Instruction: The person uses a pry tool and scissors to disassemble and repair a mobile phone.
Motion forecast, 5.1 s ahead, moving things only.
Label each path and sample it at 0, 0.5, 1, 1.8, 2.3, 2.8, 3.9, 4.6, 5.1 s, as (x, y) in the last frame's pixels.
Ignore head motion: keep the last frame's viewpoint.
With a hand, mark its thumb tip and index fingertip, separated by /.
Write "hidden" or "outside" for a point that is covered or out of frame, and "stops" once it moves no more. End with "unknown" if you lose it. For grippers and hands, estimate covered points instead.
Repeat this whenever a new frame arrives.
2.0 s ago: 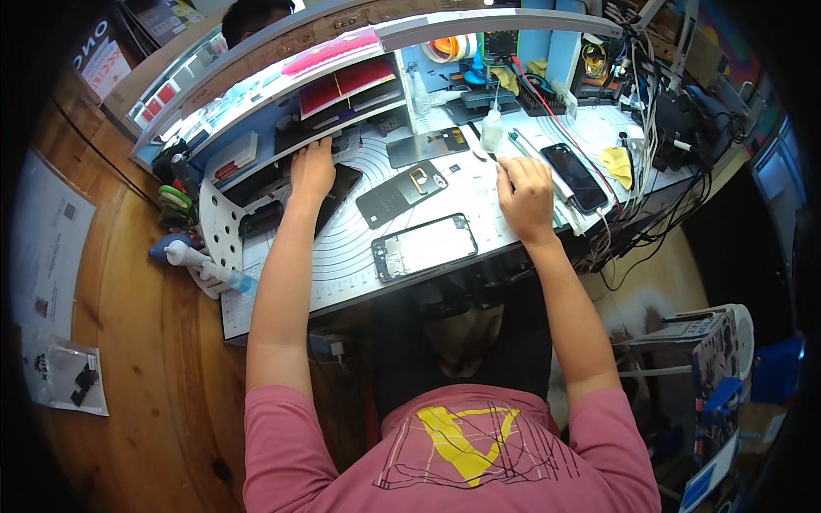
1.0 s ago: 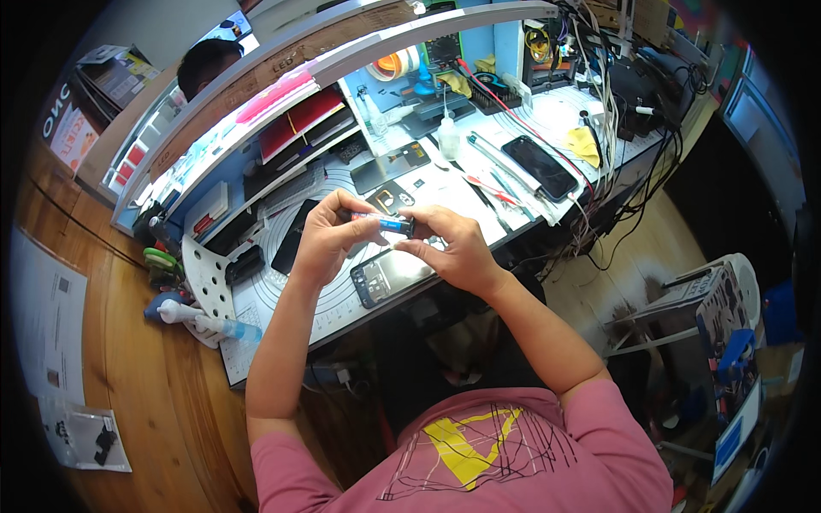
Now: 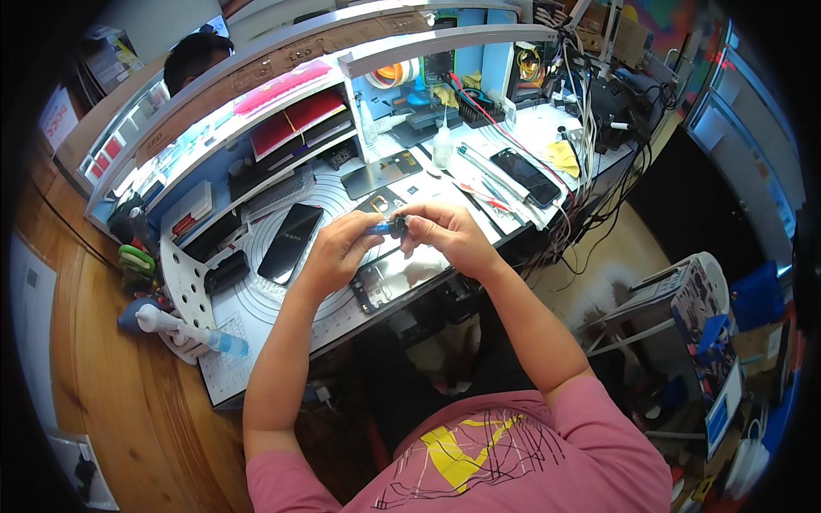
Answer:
white-handled craft knife: hidden hidden hidden (456, 216) (463, 209) (461, 221) (473, 221) (488, 220) (493, 231)
left hand: (379, 240)/(382, 223) (382, 227)/(381, 207) (376, 232)/(382, 215) (375, 242)/(378, 225) (380, 239)/(378, 224) (380, 242)/(382, 228) (382, 240)/(380, 225) (380, 245)/(377, 225) (369, 304)/(348, 269)
right hand: (412, 222)/(393, 218) (455, 160)/(456, 145) (473, 164)/(478, 156) (456, 219)/(460, 206) (483, 200)/(474, 197) (474, 214)/(469, 208) (498, 213)/(489, 207) (507, 219)/(497, 211) (501, 243)/(500, 231)

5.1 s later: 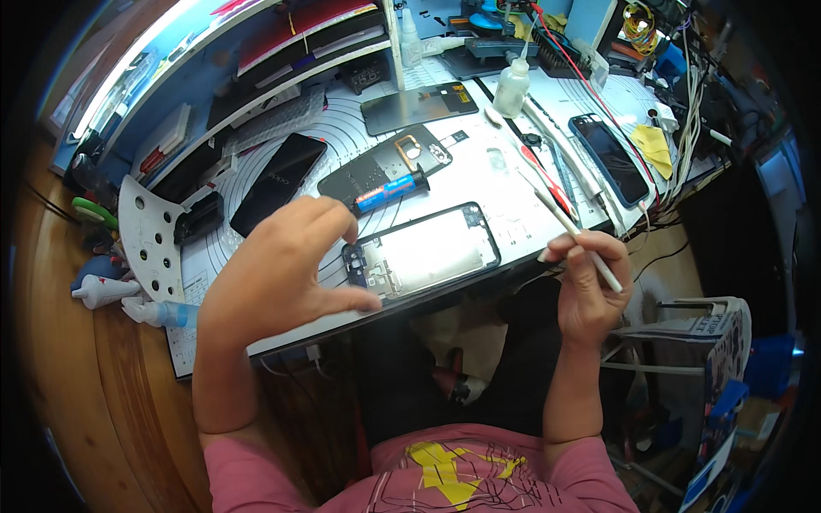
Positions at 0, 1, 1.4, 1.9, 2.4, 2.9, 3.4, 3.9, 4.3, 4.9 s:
white-handled craft knife: (571, 228) (487, 211) (463, 209) (465, 217) (464, 218) (460, 220) (533, 180) (556, 172) (564, 175) (392, 234)
phone mid-frame with silver plate: (423, 254) (417, 265) (412, 267) (414, 266) (414, 266) (413, 266) (418, 248) stops
black smartphone with exposed battery: (277, 182) (277, 182) (277, 182) (277, 182) (277, 182) (277, 182) (277, 182) (277, 182) (278, 166) (288, 197)
left hand: (369, 298)/(346, 242) (366, 314)/(361, 245) (370, 317)/(363, 236) (365, 315)/(358, 237) (364, 314)/(357, 237) (363, 316)/(357, 236) (370, 300)/(366, 242) (293, 205)/(259, 164) (292, 196)/(258, 154) (328, 229)/(286, 151)
right hand: (579, 251)/(581, 232) (491, 221)/(480, 193) (475, 220)/(449, 204) (482, 222)/(449, 224) (479, 222)/(449, 226) (472, 229)/(446, 229) (527, 182)/(517, 151) (544, 174)/(542, 148) (544, 167)/(540, 145) (340, 217)/(356, 193)

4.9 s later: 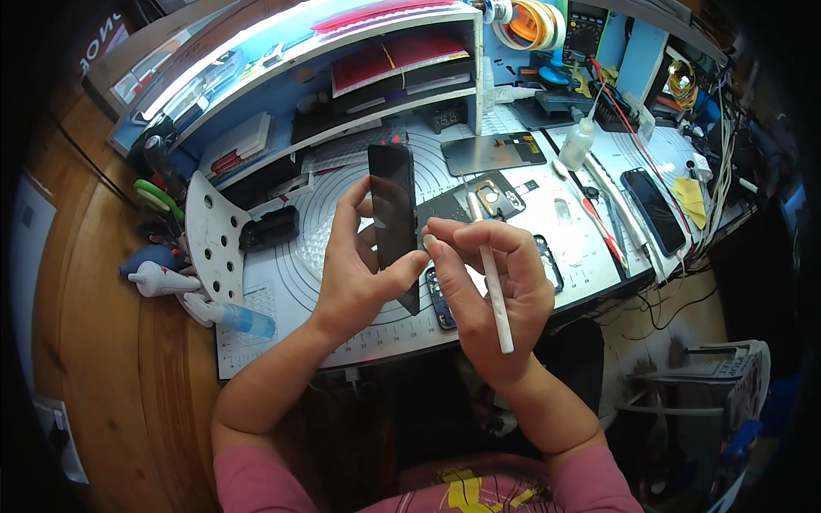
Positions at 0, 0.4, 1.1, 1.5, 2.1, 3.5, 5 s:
white-handled craft knife: (490, 269) (483, 263) (479, 261) (481, 260) (469, 284) (504, 245) (512, 241)
black smartphone with exposed battery: (395, 224) (389, 223) (398, 227) (411, 236) (410, 234) (422, 247) (423, 252)
left hand: (421, 258)/(378, 179) (423, 262)/(369, 179) (420, 258)/(383, 183) (418, 260)/(404, 194) (400, 266)/(407, 192) (407, 274)/(444, 232) (401, 276)/(443, 240)
right hand: (443, 249)/(462, 230) (435, 241)/(457, 223) (436, 239)/(456, 221) (435, 238)/(460, 219) (432, 258)/(456, 239) (444, 247)/(473, 212) (466, 239)/(492, 211)

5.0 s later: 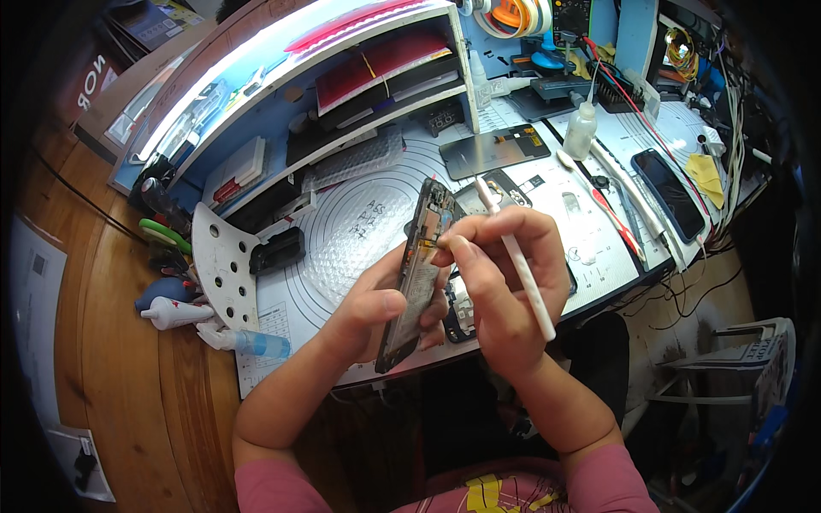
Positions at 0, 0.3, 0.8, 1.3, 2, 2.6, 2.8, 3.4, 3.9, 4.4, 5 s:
white-handled craft knife: (513, 250) (486, 285) (523, 269) (470, 294) (473, 296) (537, 271) (604, 245) (580, 245) hidden hidden (574, 247)
black smartphone with exposed battery: (414, 273) (412, 272) (409, 270) (411, 274) (415, 274) (412, 268) (421, 272) (378, 224) (375, 239) (379, 239) (379, 233)
green-handled scissors: (167, 235) (167, 235) (167, 235) (167, 235) (167, 235) (167, 235) (167, 235) (167, 235) (167, 235) (167, 235) (158, 208)
left hand: (397, 297)/(446, 251) (392, 289)/(444, 240) (382, 289)/(448, 239) (390, 292)/(448, 241) (398, 292)/(447, 240) (389, 284)/(451, 252) (379, 271)/(457, 255) (363, 222)/(409, 192) (373, 227)/(373, 183) (355, 239)/(364, 226) (370, 224)/(362, 205)
right hand: (463, 252)/(488, 219) (451, 284)/(469, 268) (477, 273)/(501, 245) (446, 291)/(454, 278) (442, 294)/(454, 282) (504, 266)/(527, 230) (571, 234)/(586, 191) (608, 231)/(577, 202) (178, 247)/(166, 253) (156, 241)/(154, 243) (145, 223)/(140, 213)

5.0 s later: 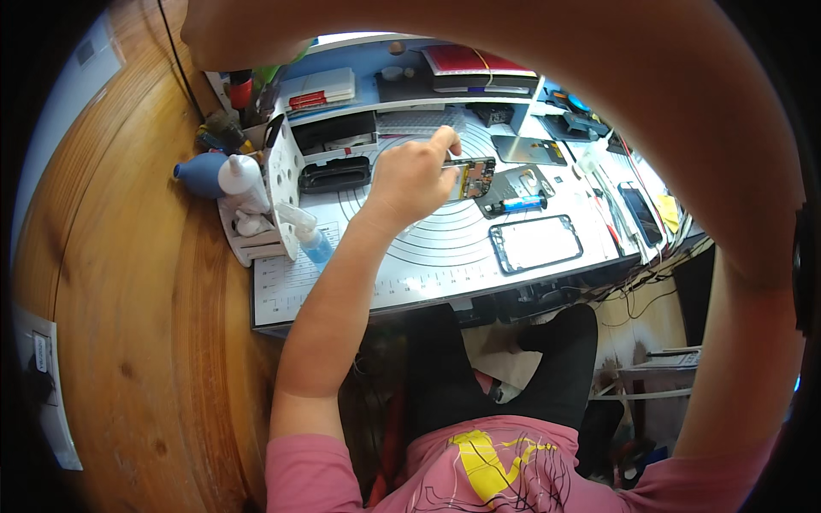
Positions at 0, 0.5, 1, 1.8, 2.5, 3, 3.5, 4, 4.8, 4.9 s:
black smartphone with exposed battery: (457, 180) (452, 180) (456, 179) (462, 180) (459, 180) (460, 180) (458, 180) (462, 182) (458, 149) (466, 154)
green-handled scissors: (272, 71) (556, 202) (508, 250) (543, 199) (543, 198) (543, 200) (579, 214) (587, 228) (626, 200) (624, 196)
left hand: (452, 171)/(450, 154) (450, 167)/(447, 152) (449, 167)/(445, 161) (453, 166)/(450, 163) (452, 164)/(449, 160) (452, 161)/(449, 158) (461, 163)/(454, 122) (463, 165)/(455, 133) (451, 162)/(449, 149) (456, 163)/(454, 151)
right hand: (258, 74)/(252, 63) (574, 256)/(564, 259) (542, 267)/(524, 299) (587, 198)/(576, 227) (578, 197)/(584, 237) (582, 201)/(580, 232) (610, 232)/(597, 257) (608, 251)/(602, 268) (632, 209)/(639, 216) (630, 205)/(636, 210)

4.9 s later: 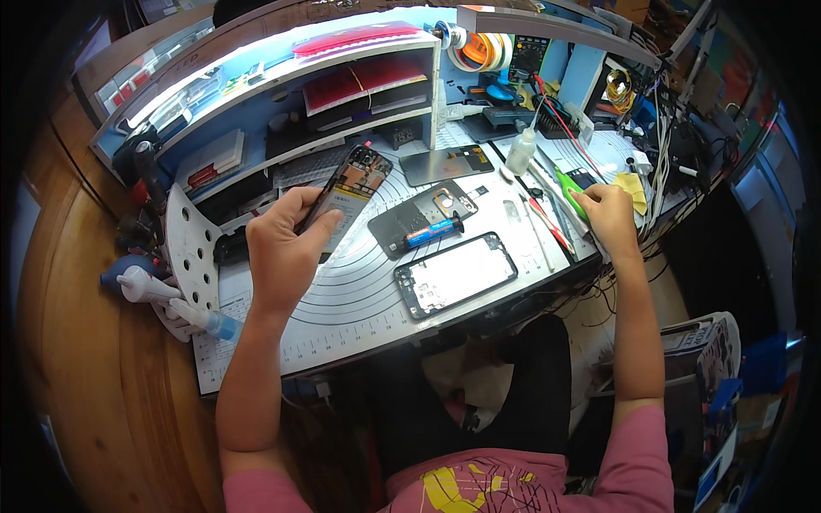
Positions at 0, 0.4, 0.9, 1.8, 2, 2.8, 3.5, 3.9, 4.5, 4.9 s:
black smartphone with exposed battery: (344, 199) (366, 223) (418, 262) (426, 330) (420, 312) (437, 319) (457, 374) (465, 406) (478, 404) (535, 427)
left hand: (334, 213)/(330, 200) (359, 230)/(347, 217) (362, 246)/(368, 175) (394, 322)/(403, 291) (396, 296)/(404, 273) (369, 246)/(430, 244) (403, 352)/(444, 284) (416, 386)/(453, 313) (425, 398)/(493, 336) (437, 422)/(489, 371)
right hand: (576, 195)/(587, 199) (452, 254)/(447, 237) (443, 290)/(385, 286) (442, 362)/(394, 366) (491, 326)/(467, 327) (481, 313)/(421, 327) (487, 385)/(444, 369) (531, 404)/(507, 398) (530, 438)/(529, 390) (587, 372)/(572, 383)

